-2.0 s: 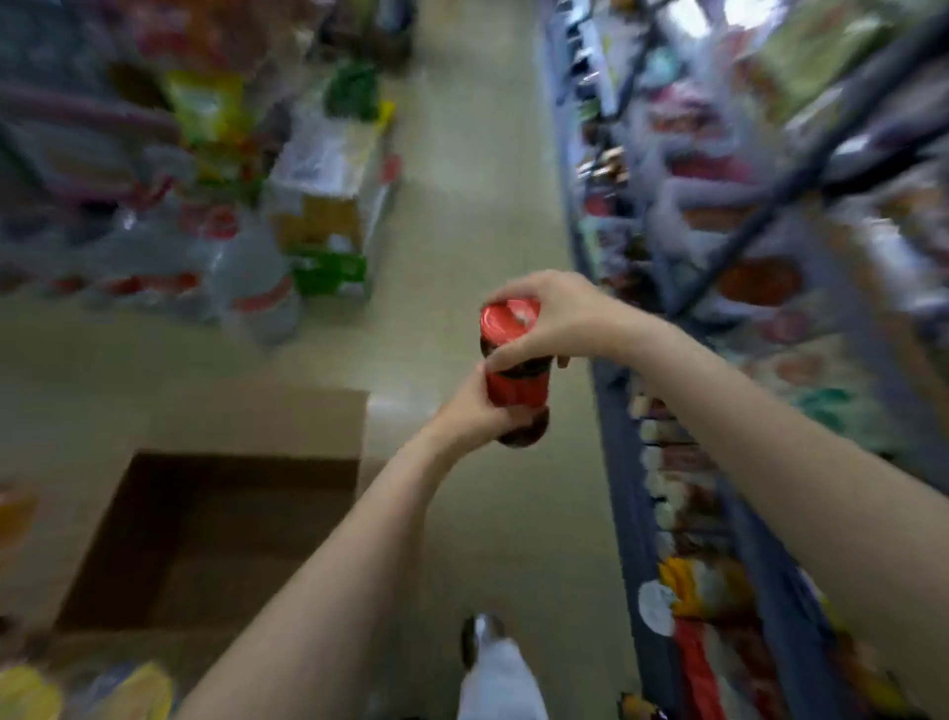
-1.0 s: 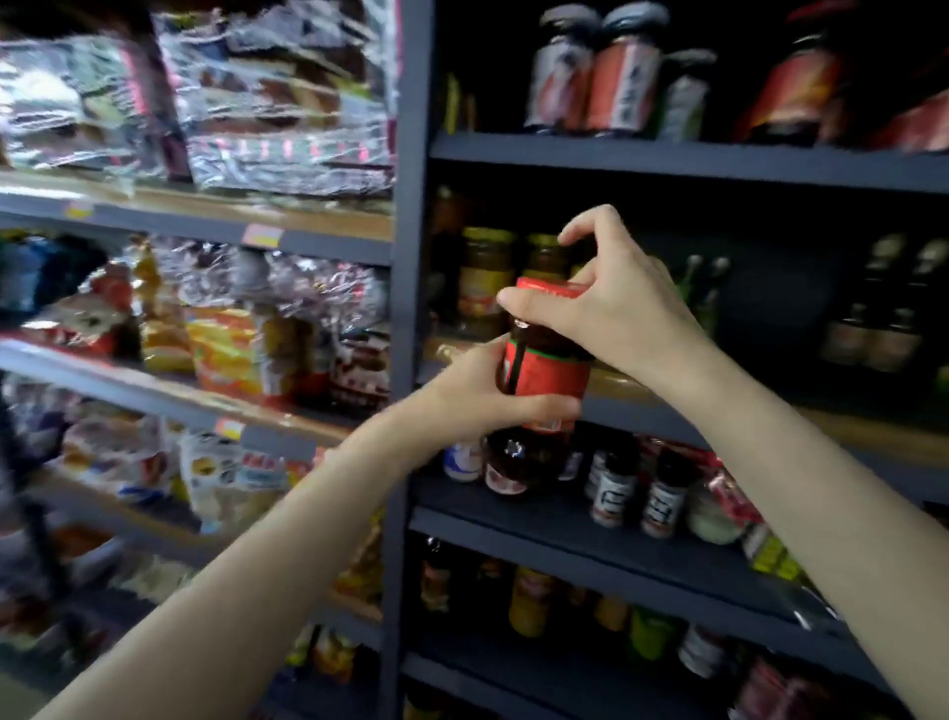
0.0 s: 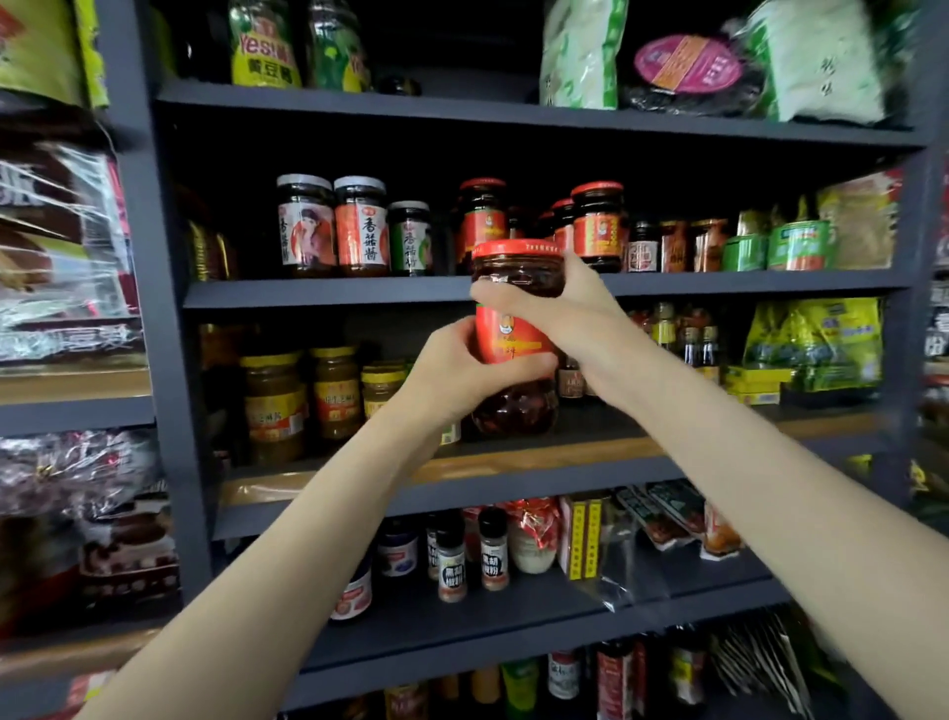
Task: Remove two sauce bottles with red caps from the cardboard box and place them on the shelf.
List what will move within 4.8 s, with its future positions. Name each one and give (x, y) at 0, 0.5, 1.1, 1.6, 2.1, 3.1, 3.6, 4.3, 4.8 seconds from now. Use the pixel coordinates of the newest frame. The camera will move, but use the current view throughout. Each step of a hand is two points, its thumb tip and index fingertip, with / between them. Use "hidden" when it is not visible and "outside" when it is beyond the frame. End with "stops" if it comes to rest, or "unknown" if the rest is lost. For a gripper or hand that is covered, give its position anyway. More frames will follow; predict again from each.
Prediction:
red-lidded sauce jar with red label: (516, 337) (576, 171) (520, 207) (533, 219) (535, 224) (544, 220) (550, 216) stops
red-lidded sauce jar with orange label: (598, 226) (598, 226) (598, 226) (598, 226) (598, 226) (598, 231) (641, 228) (597, 229) (594, 228)
left hand: (554, 362)/(528, 331) (554, 191)/(547, 179) (537, 229)/(516, 204) (539, 247)/(527, 233) (501, 268)/(511, 236) (549, 266)/(559, 240) (568, 254)/(586, 228) (556, 260)/(572, 245) (550, 249)/(564, 223)
right hand: (471, 288)/(502, 255) (537, 159)/(561, 105) (492, 187)/(527, 164) (537, 230)/(527, 163) (534, 230)/(520, 174) (585, 210)/(578, 159) (628, 240)/(649, 179) (582, 241)/(601, 180) (583, 238)/(621, 178)

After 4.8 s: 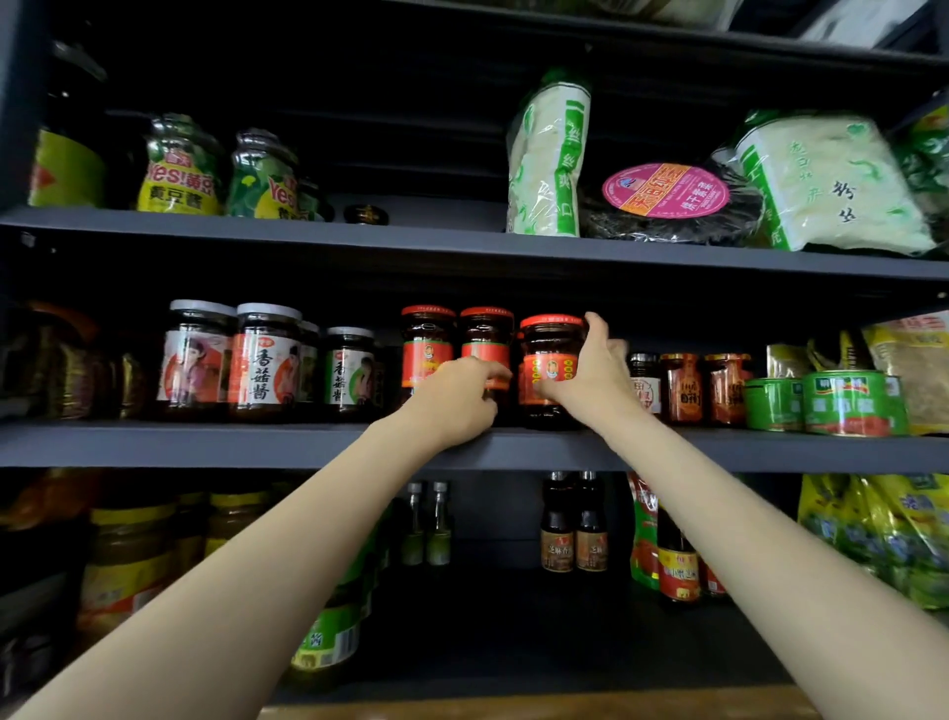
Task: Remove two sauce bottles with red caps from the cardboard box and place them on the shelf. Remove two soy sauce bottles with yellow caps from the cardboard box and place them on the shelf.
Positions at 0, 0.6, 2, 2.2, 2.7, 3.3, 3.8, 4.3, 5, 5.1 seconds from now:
left hand: (486, 395)/(512, 362) (199, 401)/(216, 365) outside outside outside outside outside outside outside outside
right hand: (536, 381)/(586, 311) (234, 400)/(221, 363) outside unknown

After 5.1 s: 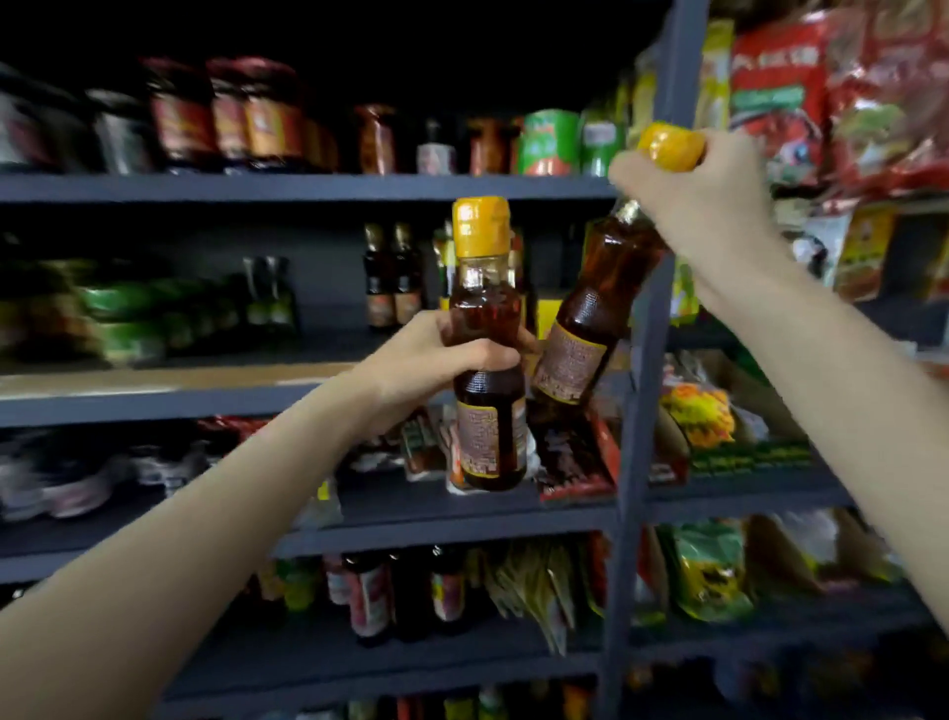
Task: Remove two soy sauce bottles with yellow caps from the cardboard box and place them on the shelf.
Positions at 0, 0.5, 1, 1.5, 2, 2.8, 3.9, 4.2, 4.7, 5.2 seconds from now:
yellow-capped sauce bottle: (488, 347) (357, 275) (336, 278) (317, 284) (311, 284) (318, 284) (359, 276) (364, 275) (360, 273) (336, 239)
yellow-capped sauce bottle: (608, 279) (428, 246) (378, 280) (374, 284) (374, 284) (374, 282) (381, 271) (388, 273) (389, 272) (359, 235)
left hand: (516, 369)/(529, 354) (388, 311)/(378, 285) (367, 296)/(359, 283) (354, 287)/(343, 282) (328, 317)/(342, 293) (343, 315)/(344, 295) (376, 308)/(370, 292) (375, 305)/(364, 292) (372, 301)/(359, 286) (460, 291)/(480, 285)
right hand: (607, 164)/(668, 195) (403, 212)/(437, 216) (358, 231)/(384, 244) (370, 303)/(396, 256) (374, 298)/(405, 287) (370, 310)/(400, 284) (389, 296)/(405, 289) (395, 294)/(408, 293) (410, 300)/(416, 295) (492, 311)/(461, 318)

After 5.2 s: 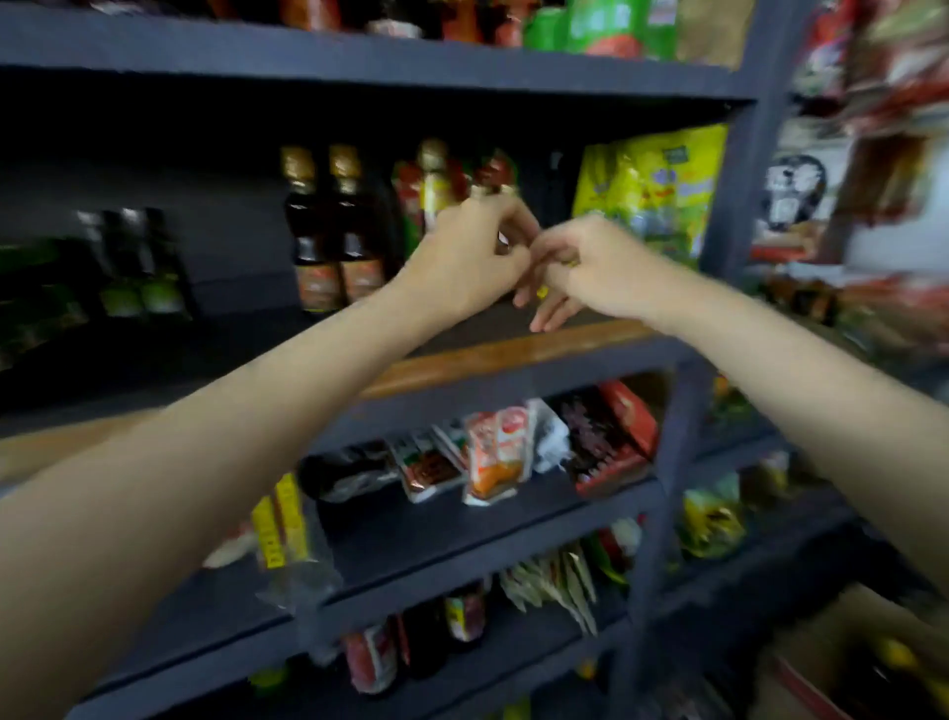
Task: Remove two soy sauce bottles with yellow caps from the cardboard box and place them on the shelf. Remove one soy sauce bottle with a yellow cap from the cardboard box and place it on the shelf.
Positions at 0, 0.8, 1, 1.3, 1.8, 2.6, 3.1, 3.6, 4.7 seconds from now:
yellow-capped sauce bottle: hidden (924, 659) (898, 670) (890, 665) (933, 527) (417, 200) (332, 242) (314, 247) hidden
left hand: (514, 247)/(536, 235) (898, 598)/(899, 599) (848, 612)/(844, 613) (804, 624)/(804, 626) (937, 540)/(940, 517) (424, 277)/(403, 224) (350, 272)/(337, 250) (330, 260)/(325, 240) outside
right hand: (552, 273)/(520, 289) outside/(934, 631) (906, 656)/(880, 633) (890, 648)/(877, 639) (875, 448)/(909, 457) (386, 210)/(419, 181) (319, 219)/(339, 219) (346, 246)/(345, 259) outside

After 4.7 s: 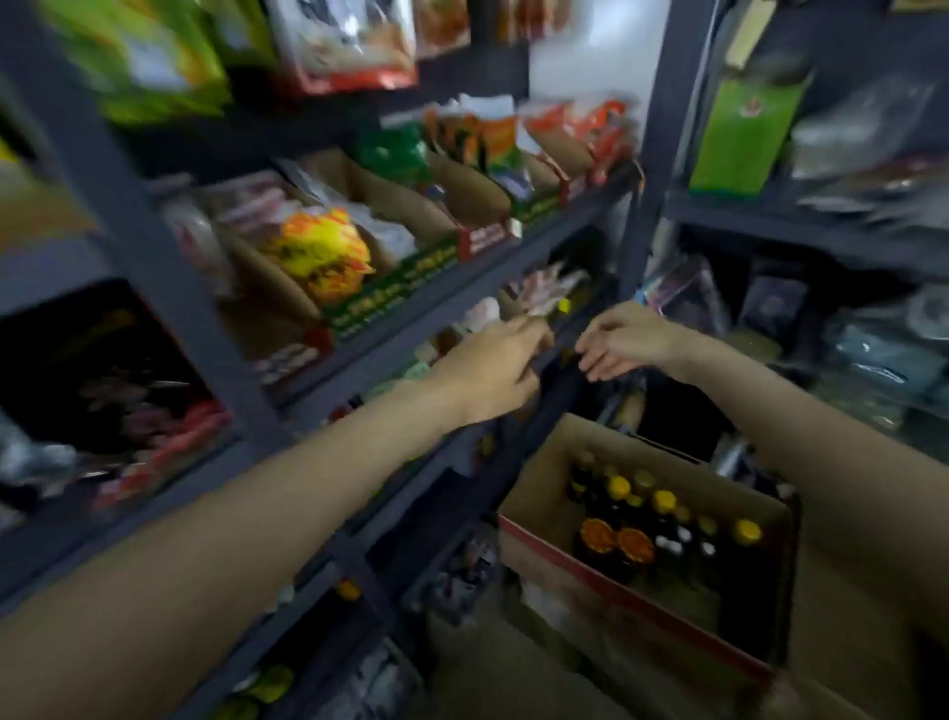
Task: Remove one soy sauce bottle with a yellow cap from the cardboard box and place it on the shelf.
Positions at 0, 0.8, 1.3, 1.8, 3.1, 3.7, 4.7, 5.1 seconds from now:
yellow-capped sauce bottle: (614, 503) (610, 490) (539, 421) hidden outside outside outside outside
left hand: (536, 362)/(547, 335) (538, 455)/(537, 455) (529, 450)/(542, 406) unknown
right hand: (587, 344)/(579, 359) (600, 474)/(600, 470) (504, 389)/(531, 380) unknown

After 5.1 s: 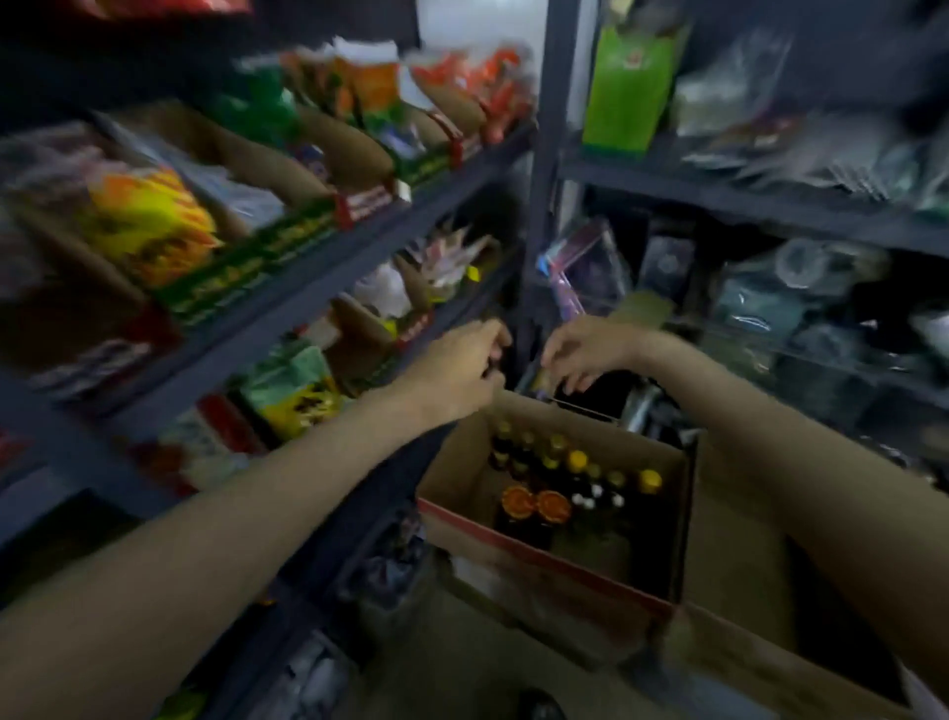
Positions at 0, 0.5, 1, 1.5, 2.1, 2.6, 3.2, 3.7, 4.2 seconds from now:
yellow-capped sauce bottle: (575, 477) (577, 461) (577, 451) (517, 373) hidden hidden hidden hidden hidden
left hand: (496, 370)/(503, 344) (512, 448)/(514, 447) (531, 451)/(532, 445) (525, 373)/(528, 358) unknown
right hand: (552, 374)/(550, 378) (577, 467)/(563, 440) (572, 446)/(569, 435) (476, 308)/(492, 316) unknown

